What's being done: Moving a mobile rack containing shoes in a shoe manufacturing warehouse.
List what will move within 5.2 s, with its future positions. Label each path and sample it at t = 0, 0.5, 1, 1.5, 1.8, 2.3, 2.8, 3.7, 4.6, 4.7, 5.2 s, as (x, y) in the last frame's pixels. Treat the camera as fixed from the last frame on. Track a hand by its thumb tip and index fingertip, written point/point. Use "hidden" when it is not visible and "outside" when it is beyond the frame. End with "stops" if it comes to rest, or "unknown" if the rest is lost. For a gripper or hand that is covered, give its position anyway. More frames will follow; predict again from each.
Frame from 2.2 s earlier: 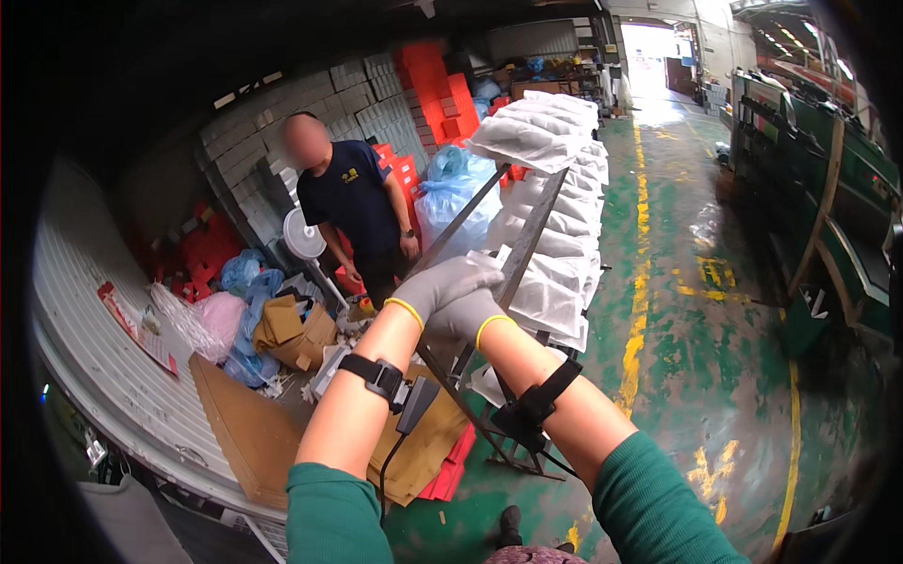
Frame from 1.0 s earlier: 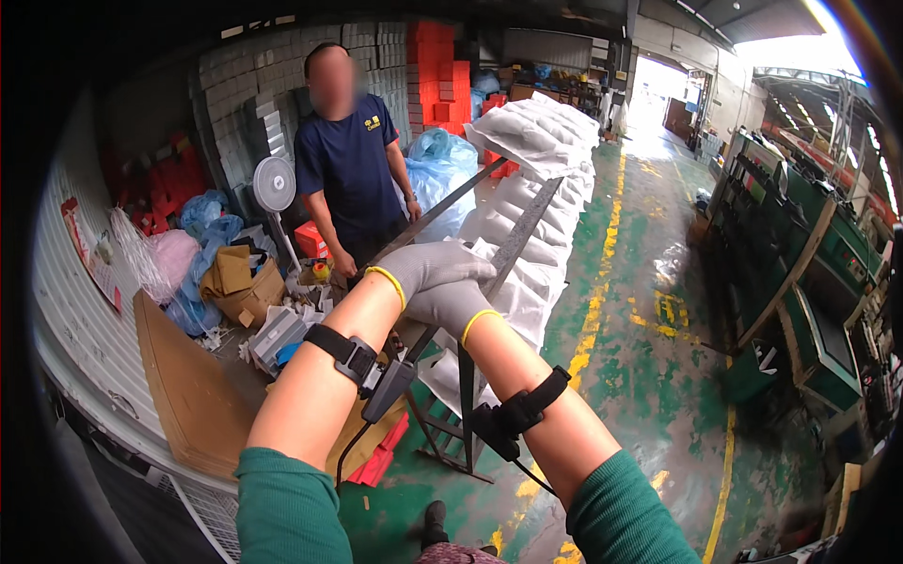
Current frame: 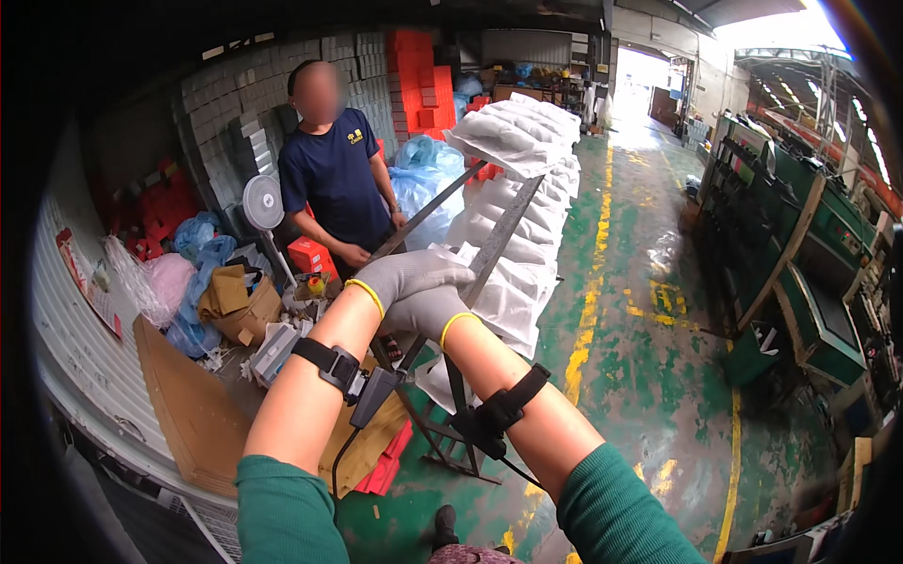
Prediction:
left hand: (458, 282)/(468, 287) (480, 281)/(465, 284) (467, 279)/(466, 286) (468, 282)/(466, 289) (471, 276)/(456, 285) (455, 283)/(445, 285) (467, 277)/(459, 288) (717, 49)/outside (471, 284)/(477, 259) (477, 287)/(483, 262) (440, 281)/(445, 261)
right hand: (397, 334)/(394, 326) (394, 330)/(391, 322) (395, 335)/(388, 326) (399, 330)/(386, 321) (397, 334)/(398, 328) (365, 327)/(370, 323) (387, 332)/(379, 320) (384, 308)/(387, 292) (356, 286)/(357, 278) unknown

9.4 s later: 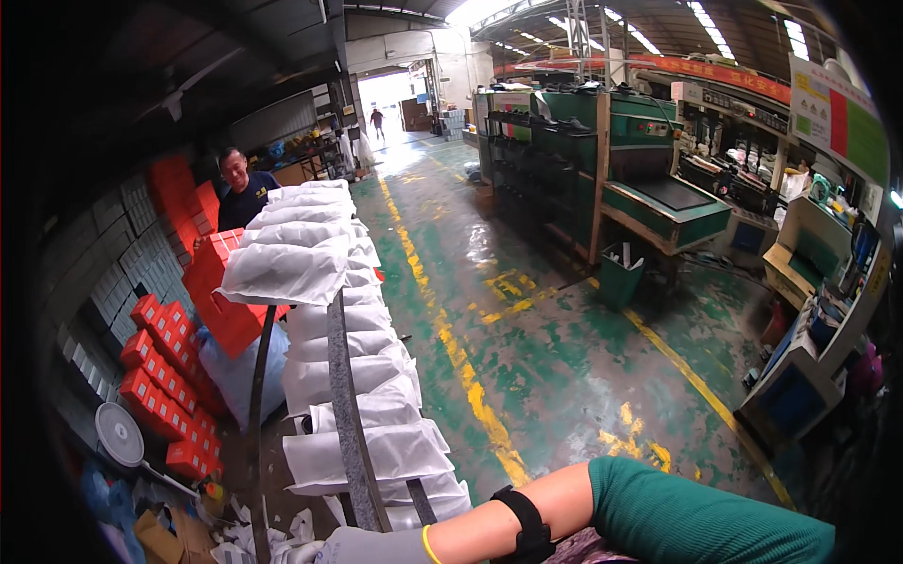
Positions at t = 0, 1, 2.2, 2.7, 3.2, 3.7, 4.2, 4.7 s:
left hand: outside/(309, 548) outside/(319, 549) (319, 552)/(319, 555) stops

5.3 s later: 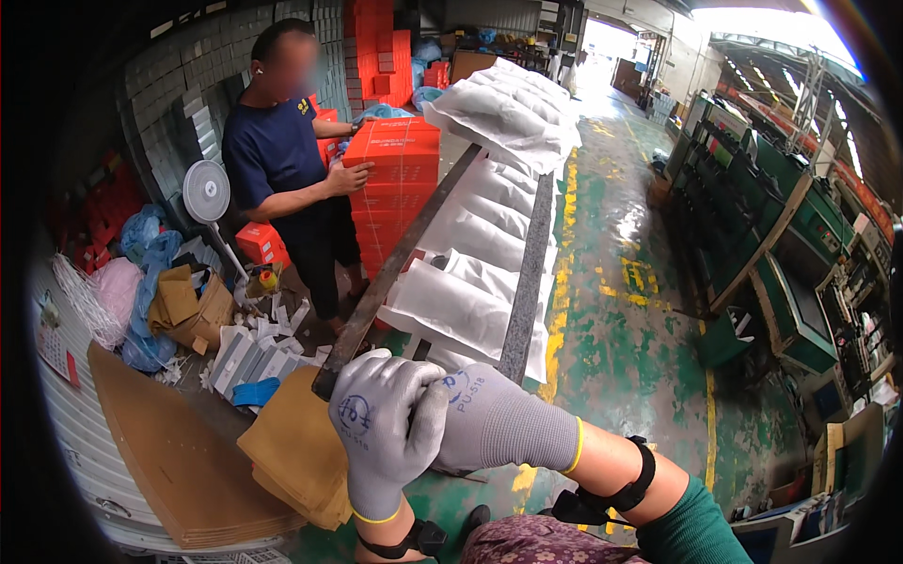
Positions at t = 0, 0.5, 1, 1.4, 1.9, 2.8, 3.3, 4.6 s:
left hand: (444, 381)/(434, 385) (443, 383)/(436, 385) (441, 383)/(435, 383) (443, 385)/(434, 385) (440, 385)/(434, 383) (442, 384)/(434, 384) (434, 381)/(428, 380) (424, 389)/(425, 376)

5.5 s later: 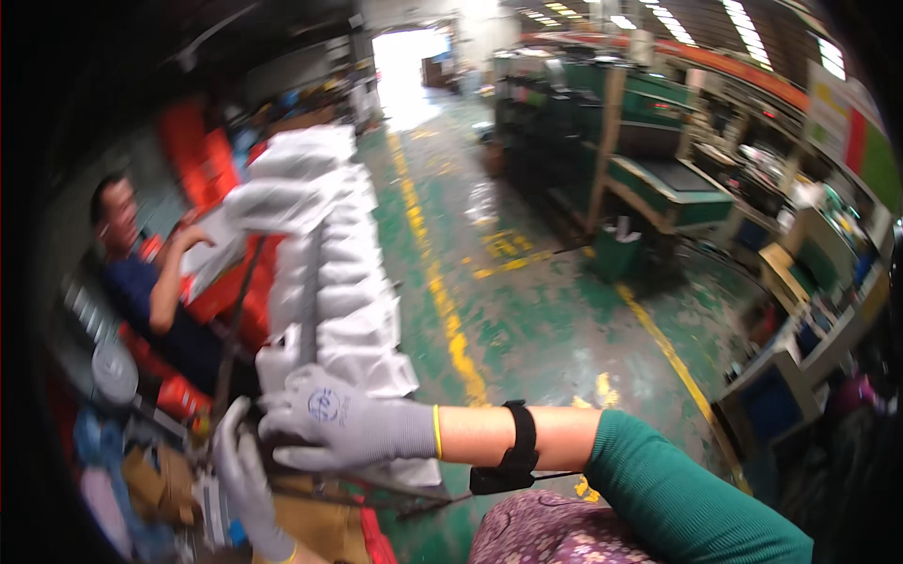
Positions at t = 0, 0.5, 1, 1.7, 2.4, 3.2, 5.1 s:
left hand: (242, 434)/(241, 409) (326, 400)/(312, 371) unknown
right hand: (295, 461)/(286, 437) (675, 490)/(673, 492) (680, 527)/(680, 533) (660, 494)/(664, 497) (673, 508)/(678, 513) (666, 498)/(669, 498) (661, 503)/(653, 507)

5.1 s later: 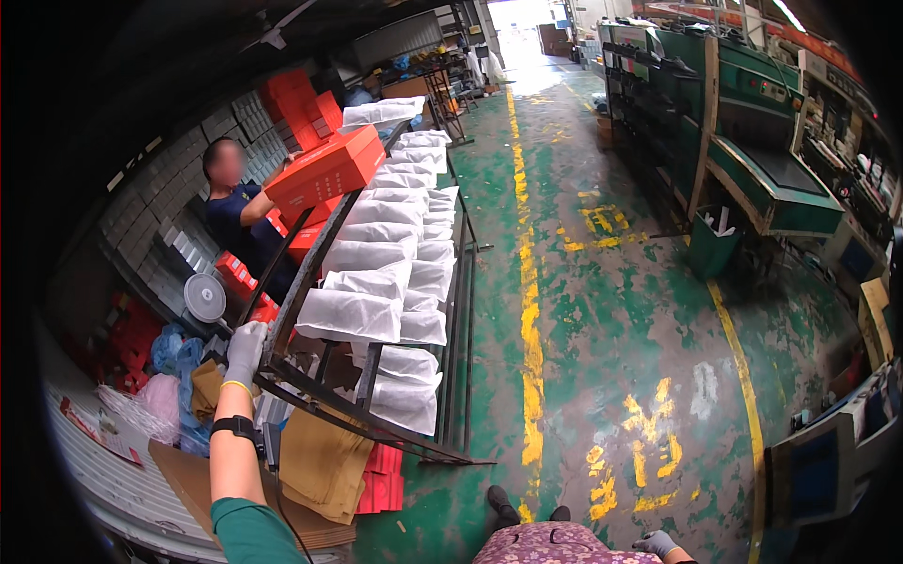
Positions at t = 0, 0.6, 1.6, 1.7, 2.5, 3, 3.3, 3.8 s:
right hand: (641, 545)/(632, 545) (639, 535)/(641, 543) (637, 548)/(635, 546) (636, 548)/(634, 545) (643, 536)/(638, 539) (634, 543)/(632, 544) (649, 535)/(644, 527) (641, 536)/(636, 531)

